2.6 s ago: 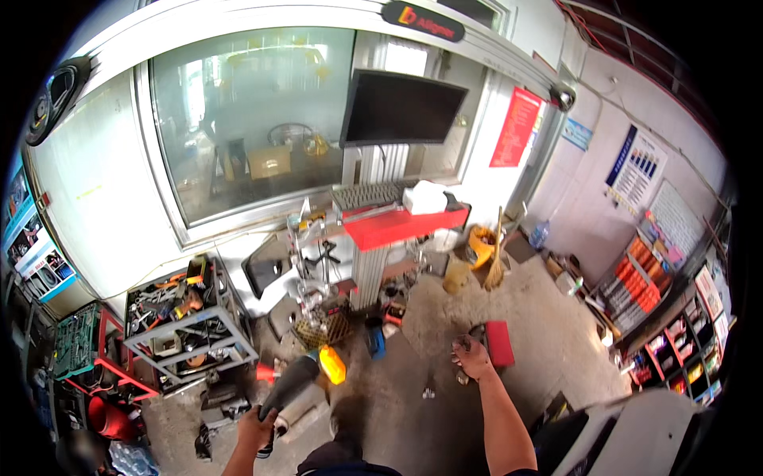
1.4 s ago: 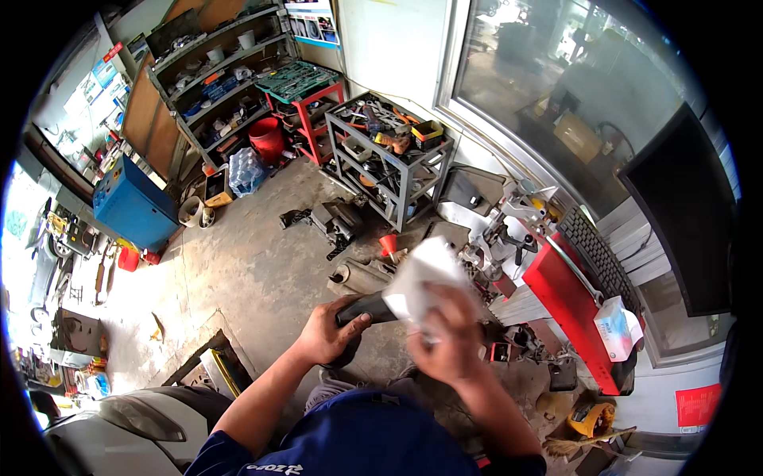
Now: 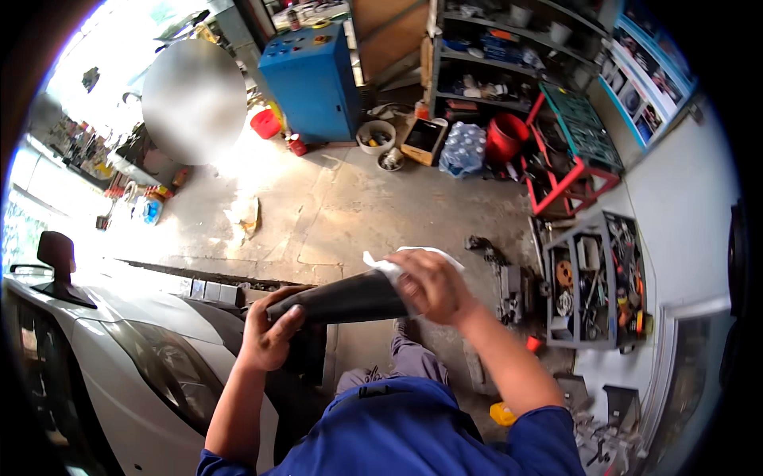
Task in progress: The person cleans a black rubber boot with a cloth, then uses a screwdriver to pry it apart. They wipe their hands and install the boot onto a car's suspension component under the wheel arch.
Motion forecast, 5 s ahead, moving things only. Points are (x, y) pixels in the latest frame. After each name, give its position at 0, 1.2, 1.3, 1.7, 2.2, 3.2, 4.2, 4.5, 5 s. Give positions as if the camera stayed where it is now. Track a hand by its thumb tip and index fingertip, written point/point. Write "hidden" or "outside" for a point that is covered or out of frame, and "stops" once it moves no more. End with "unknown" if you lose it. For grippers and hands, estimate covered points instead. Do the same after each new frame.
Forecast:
black plastic cone: (346, 299) (234, 136) (228, 132) (192, 121) (169, 107) (171, 89) (153, 79) (155, 75) (154, 83)
ribbed black rubber boot: hidden (208, 175) (203, 169) (176, 148) (158, 134) (152, 97) (143, 96) stops
white paper tissue: (399, 261) (240, 83) (228, 93) (210, 51) (193, 89) (175, 84) (166, 61) (152, 84) (160, 75)
left hand: (301, 305)/(311, 290) (189, 155)/(207, 158) (186, 155)/(199, 156) (157, 147)/(170, 141) (141, 134)/(154, 133) (155, 85)/(158, 89) (148, 85)/(151, 89) stops
right hand: (396, 279)/(388, 259) (238, 87)/(239, 65) (231, 93)/(220, 71) (215, 52)/(210, 48) (182, 89)/(182, 93) (171, 89)/(173, 82) (169, 63)/(169, 59) (152, 83)/(152, 79) (160, 75)/(162, 74)

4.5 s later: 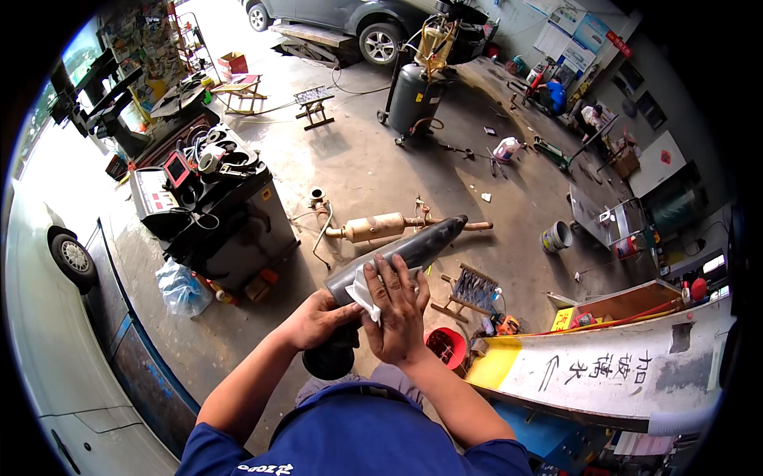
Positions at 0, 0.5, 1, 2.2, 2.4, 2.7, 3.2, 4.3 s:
black plastic cone: (399, 256) (376, 292) (390, 316) (424, 286) (392, 311) (398, 318) (393, 318) (393, 324)
ribbed black rubber boot: (330, 353) (325, 365) (305, 339) hidden hidden hidden (305, 377) (299, 341)
white paper tissue: (366, 289) (408, 250) (423, 279) (360, 322) (472, 266) (481, 278) (486, 286) (432, 309)
left hand: (360, 305)/(360, 318) (366, 336)/(351, 341) (371, 356)/(361, 351) (377, 351)/(359, 352) (364, 360)/(346, 358) (352, 363)/(345, 358) (348, 348)/(344, 352) (365, 356)/(359, 349)
right hand: (374, 304)/(377, 261) (415, 266)/(414, 251) (421, 284)/(419, 291) (381, 328)/(368, 290) (469, 282)/(465, 275) (495, 283)/(481, 280) (488, 299)/(488, 285) (440, 311)/(435, 311)

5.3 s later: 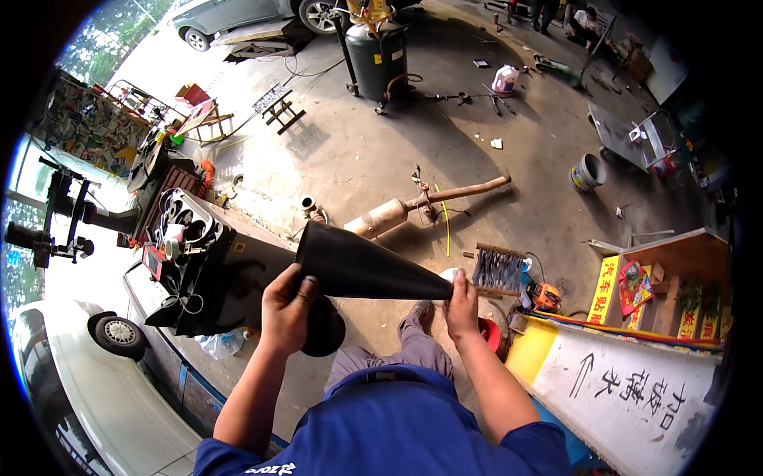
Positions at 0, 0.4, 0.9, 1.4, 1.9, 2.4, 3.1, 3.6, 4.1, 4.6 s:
black plastic cone: (364, 267) (401, 245) (369, 205) (331, 130) (455, 109) (502, 120) (498, 64) (393, 29) (310, 29) (283, 28)
ribbed black rubber boot: (320, 326) (318, 262) (295, 216) (286, 180) (379, 143) (435, 108) (423, 56) (333, 51) (265, 41) (246, 36)
white paper tissue: (449, 276) (497, 246) (380, 209) (444, 195) (500, 120) (467, 124) (474, 72) (372, 44) (299, 41) (274, 37)
left hand: (315, 283)/(319, 285) (378, 288)/(386, 280) (346, 245)/(358, 239) (288, 130)/(298, 135) (370, 97)/(386, 109) (418, 85)/(435, 95) (432, 44)/(438, 56) (341, 41)/(345, 49) (254, 33)/(272, 37) (250, 31)/(252, 33)
right hand: (455, 276)/(445, 285) (506, 249)/(493, 255) (400, 232)/(393, 222) (450, 191)/(445, 198) (489, 108)/(494, 104) (468, 129)/(472, 105) (473, 76)/(472, 53) (373, 47)/(367, 36) (299, 44)/(293, 38) (274, 39)/(267, 36)

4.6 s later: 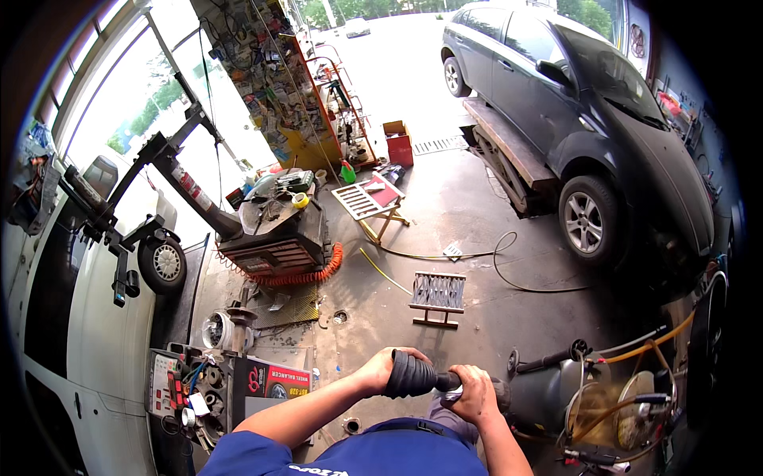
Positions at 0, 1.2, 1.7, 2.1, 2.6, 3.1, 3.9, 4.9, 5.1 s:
black plastic cone: (479, 390) (448, 227) (482, 202) (498, 197) (505, 193) (491, 151) (447, 94) (428, 75) (413, 75)
ribbed black rubber boot: (410, 375) (395, 225) (422, 206) (447, 196) (463, 171) (447, 148) (418, 92) (398, 85) (391, 94)
white paper tissue: (452, 394) (430, 239) (455, 215) (478, 207) (491, 196) (473, 157) (439, 99) (429, 70) (415, 68)
left hand: (419, 380)/(429, 366) (398, 224)/(406, 213) (426, 209)/(432, 203) (452, 192)/(454, 190) (469, 169)/(471, 170) (452, 147)/(452, 147) (423, 90)/(423, 91) (394, 84)/(392, 85) (389, 93)/(388, 98)
right hand: (445, 399)/(451, 373) (426, 245)/(423, 228) (455, 217)/(453, 201) (473, 209)/(473, 194) (484, 200)/(486, 187) (469, 158)/(473, 150) (438, 101)/(436, 96) (424, 72)/(425, 70) (410, 69)/(410, 70)

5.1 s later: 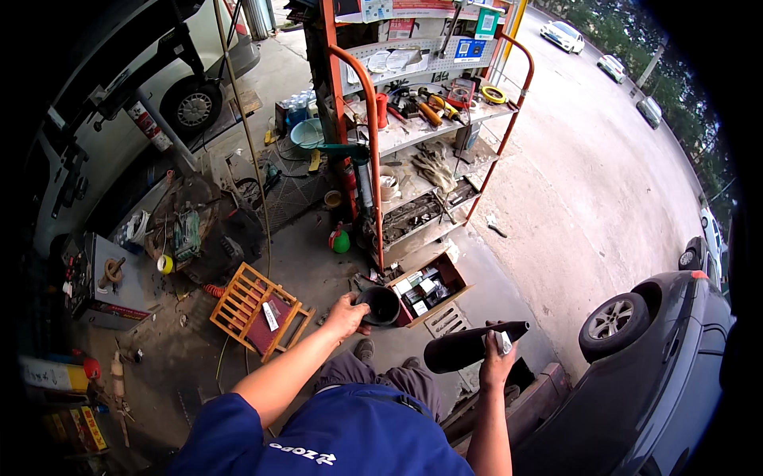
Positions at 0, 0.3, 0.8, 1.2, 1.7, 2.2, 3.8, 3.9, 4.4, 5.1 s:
black plastic cone: (467, 346) (417, 321) (300, 351) (265, 380) (267, 444) (278, 438) (309, 425) stops
ribbed black rubber boot: (379, 306) (327, 310) (272, 317) (225, 357) (225, 425) (234, 422) (290, 421) (291, 420) (287, 421) (286, 427)
white paper tissue: (502, 343) (447, 297) (274, 340) (270, 283) (342, 175) hidden (271, 412) (271, 412) (260, 399) (260, 399)
red oil can with long spout: hidden hidden hidden hidden hidden (359, 175) (282, 399) stops
left hand: (367, 304)/(366, 301) (324, 321)/(346, 323) (274, 337)/(286, 323) (226, 378)/(242, 364) (228, 438)/(238, 424) (236, 436)/(242, 421) (296, 423)/(292, 427) (297, 422)/(292, 426) (286, 426)/(284, 425) (287, 435)/(280, 428)
right hand: (489, 333)/(498, 325) (426, 301)/(429, 287) (288, 332)/(278, 323) (292, 280)/(296, 281) (353, 164)/(353, 173) (351, 145)/(353, 154) (284, 398)/(279, 399) (285, 398)/(279, 399) (280, 384)/(264, 386) (282, 404)/(275, 410)

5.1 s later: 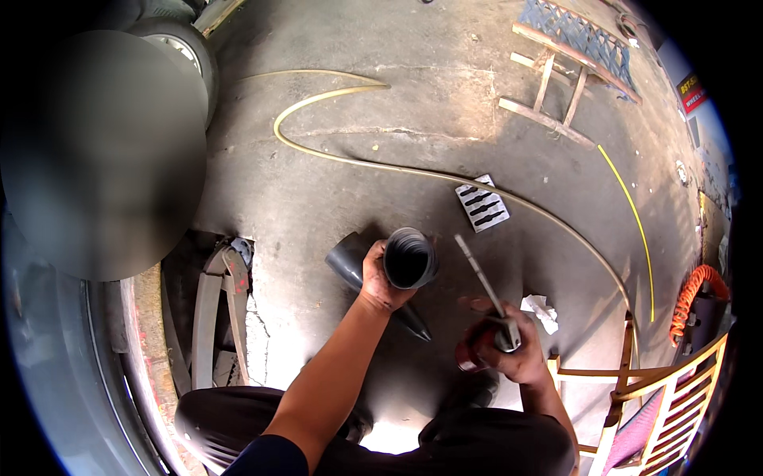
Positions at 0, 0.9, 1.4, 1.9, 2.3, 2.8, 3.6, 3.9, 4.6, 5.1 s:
ribbed black rubber boot: (407, 258) (414, 253) (418, 254) (420, 258) (423, 254) (429, 244) (419, 254) (442, 263) (442, 276) (449, 270)
red oil can with long spout: (491, 339) (465, 335) (466, 341) (466, 337) (473, 333) (473, 332) (515, 301) stops
left hand: (381, 238)/(413, 234) (391, 224)/(418, 220) (392, 218)/(421, 221) (394, 225)/(424, 224) (399, 214)/(425, 224) (401, 214)/(430, 221) (395, 214)/(418, 221) (424, 215)/(437, 225) (425, 228)/(427, 230) (428, 217)/(429, 219)
right hand: (479, 348)/(478, 300) (458, 346)/(458, 319) (458, 349)/(464, 327) (459, 346)/(465, 324) (465, 340)/(470, 313) (465, 337)/(470, 310) (510, 302)/(524, 278) (456, 315)/(442, 280) (447, 315)/(447, 306) (440, 325)/(433, 290)

